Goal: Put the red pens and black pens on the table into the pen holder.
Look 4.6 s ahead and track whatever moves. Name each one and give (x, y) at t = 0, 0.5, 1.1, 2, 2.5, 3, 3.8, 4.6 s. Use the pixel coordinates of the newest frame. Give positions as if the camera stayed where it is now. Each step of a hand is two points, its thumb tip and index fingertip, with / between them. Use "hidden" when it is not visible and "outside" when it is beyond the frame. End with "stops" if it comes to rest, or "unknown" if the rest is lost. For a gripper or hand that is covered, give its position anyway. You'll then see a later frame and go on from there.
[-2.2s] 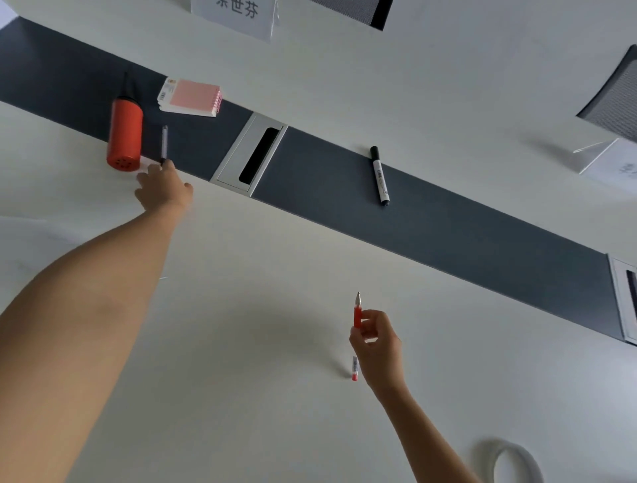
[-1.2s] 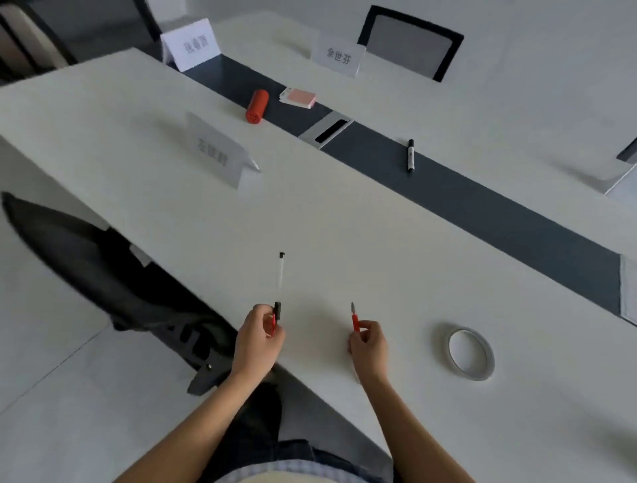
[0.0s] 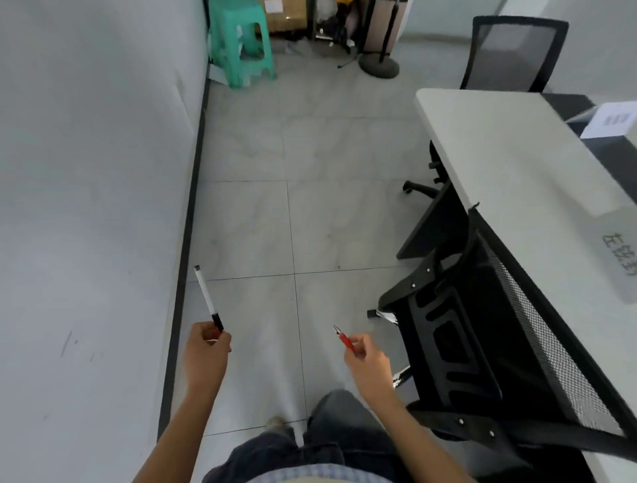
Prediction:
red pen: (349, 345) (353, 181) (316, 85) outside outside outside outside outside
black pen with clear barrel: (209, 301) (251, 161) (223, 58) outside outside outside outside outside
left hand: (225, 333)/(221, 325) (267, 186)/(263, 181) (238, 76)/(235, 72) outside outside outside outside outside
right hand: (345, 347)/(346, 344) (350, 176)/(351, 171) (311, 78)/(312, 73) outside outside outside outside outside

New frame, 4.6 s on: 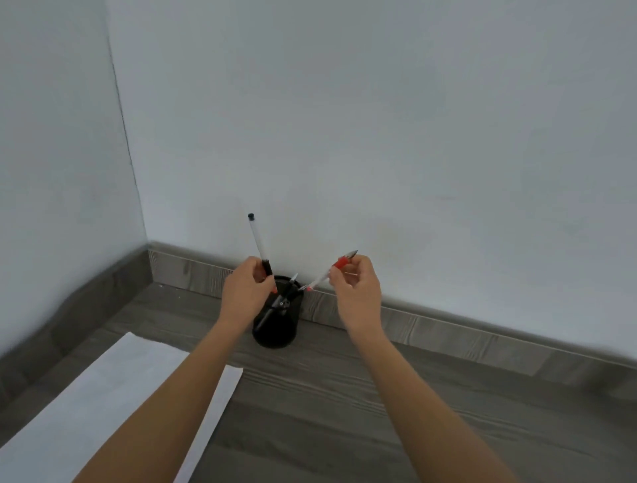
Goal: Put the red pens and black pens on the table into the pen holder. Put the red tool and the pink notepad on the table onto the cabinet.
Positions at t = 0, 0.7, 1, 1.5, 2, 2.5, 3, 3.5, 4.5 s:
red pen: (331, 270) (284, 290) (284, 290) hidden hidden hidden hidden hidden hidden
left hand: (273, 279)/(270, 276) (291, 277)/(291, 266) (448, 402)/(449, 390) unknown
right hand: (331, 266)/(336, 261) (347, 307)/(354, 294) (549, 465)/(564, 450) unknown

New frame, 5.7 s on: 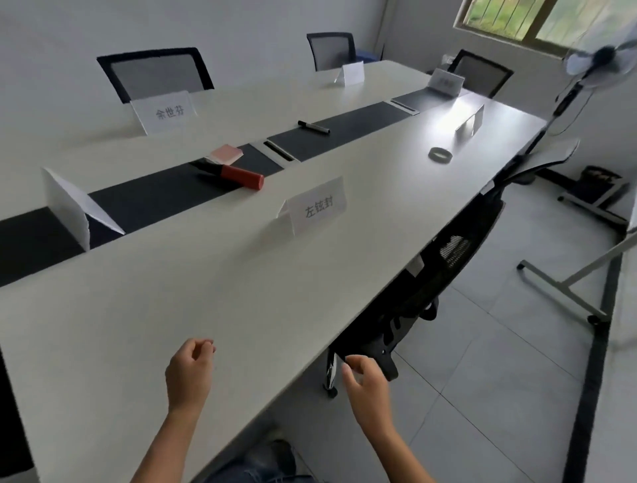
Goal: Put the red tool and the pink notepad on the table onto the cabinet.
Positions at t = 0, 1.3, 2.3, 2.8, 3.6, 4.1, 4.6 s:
red hand pump with black nozzle: (235, 174) (235, 174) (235, 174) (235, 174) (207, 215) (152, 381) outside
pink spiral notepad: (225, 154) (225, 154) (238, 157) (271, 170) (270, 175) (213, 262) outside
left hand: (210, 340)/(217, 346) (217, 253)/(210, 253) (208, 222)/(200, 218) (237, 177)/(217, 187) (219, 217)/(200, 221) (181, 364)/(146, 392) outside
right hand: (341, 365)/(339, 361) (255, 161)/(253, 159) (232, 167)/(242, 152) (269, 181)/(279, 171) (260, 178)/(267, 183) (205, 262)/(196, 261) outside

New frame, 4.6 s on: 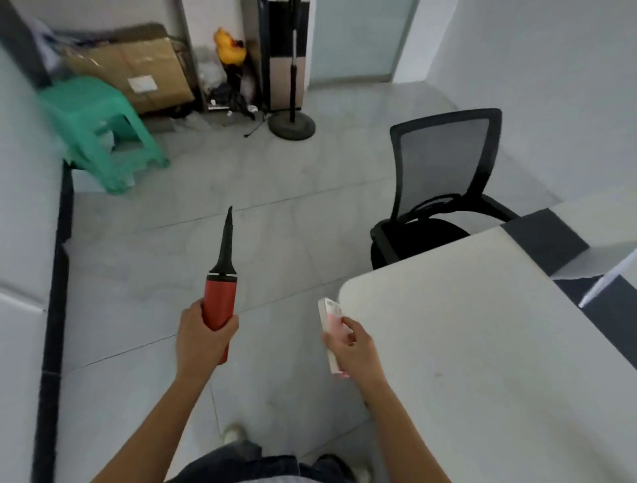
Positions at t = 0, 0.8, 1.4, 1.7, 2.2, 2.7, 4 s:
red hand pump with black nozzle: (219, 301) (75, 222) (40, 165) outside (3, 82) (18, 25) outside
pink spiral notepad: (335, 336) (202, 198) (162, 137) (96, 99) (101, 73) (103, 16) outside
left hand: (238, 314)/(217, 304) (101, 226)/(81, 231) (65, 166)/(50, 173) outside (24, 89)/(11, 90) (35, 28)/(25, 34) outside
right hand: (320, 333)/(335, 319) (196, 200)/(214, 194) (158, 145)/(173, 142) (96, 110)/(114, 106) (101, 83)/(123, 85) (104, 28)/(119, 30) outside

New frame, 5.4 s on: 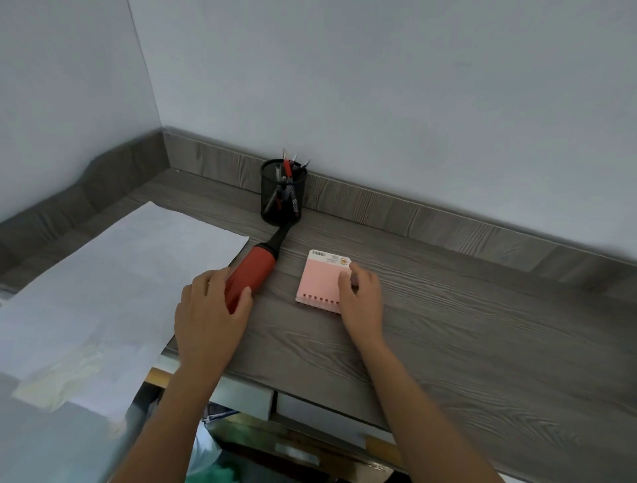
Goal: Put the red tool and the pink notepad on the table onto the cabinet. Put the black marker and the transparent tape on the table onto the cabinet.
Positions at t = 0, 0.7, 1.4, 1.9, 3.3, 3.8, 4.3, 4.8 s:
left hand: (243, 283)/(222, 270) (347, 371)/(347, 353) outside unknown
right hand: (343, 271)/(349, 258) (481, 407)/(508, 382) unknown

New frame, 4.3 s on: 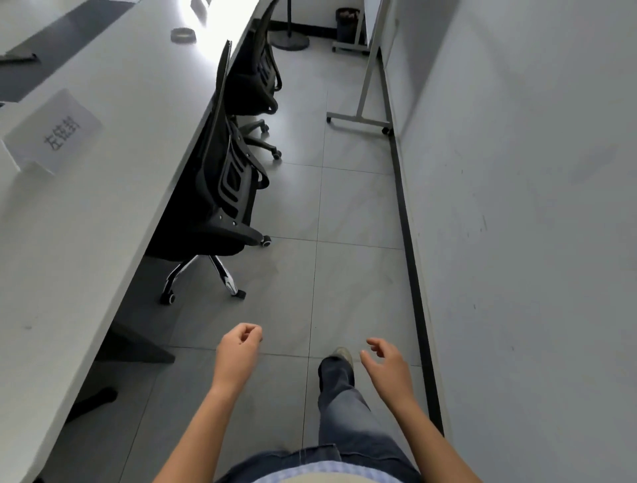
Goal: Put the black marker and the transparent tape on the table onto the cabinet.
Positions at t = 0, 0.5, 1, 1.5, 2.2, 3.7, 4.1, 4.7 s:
black and white marker: (16, 59) (16, 59) (16, 59) (16, 59) (16, 59) (16, 59) (5, 53) (125, 54)
roll of transparent tape: (183, 35) (183, 35) (183, 35) (183, 35) (183, 35) (127, 28) (119, 29) (143, 32)
left hand: (259, 330)/(266, 336) (314, 208)/(322, 208) (320, 127)/(326, 127) (314, 94)/(317, 95) (264, 63)/(268, 66) (91, 51)/(92, 58) (21, 51)/(18, 63) (144, 56)/(145, 55)
right hand: (361, 350)/(365, 339) (381, 214)/(380, 208) (383, 133)/(383, 132) (361, 99)/(360, 100) (300, 62)/(296, 64) (130, 32)/(132, 40) (122, 36)/(118, 36) (148, 38)/(145, 40)

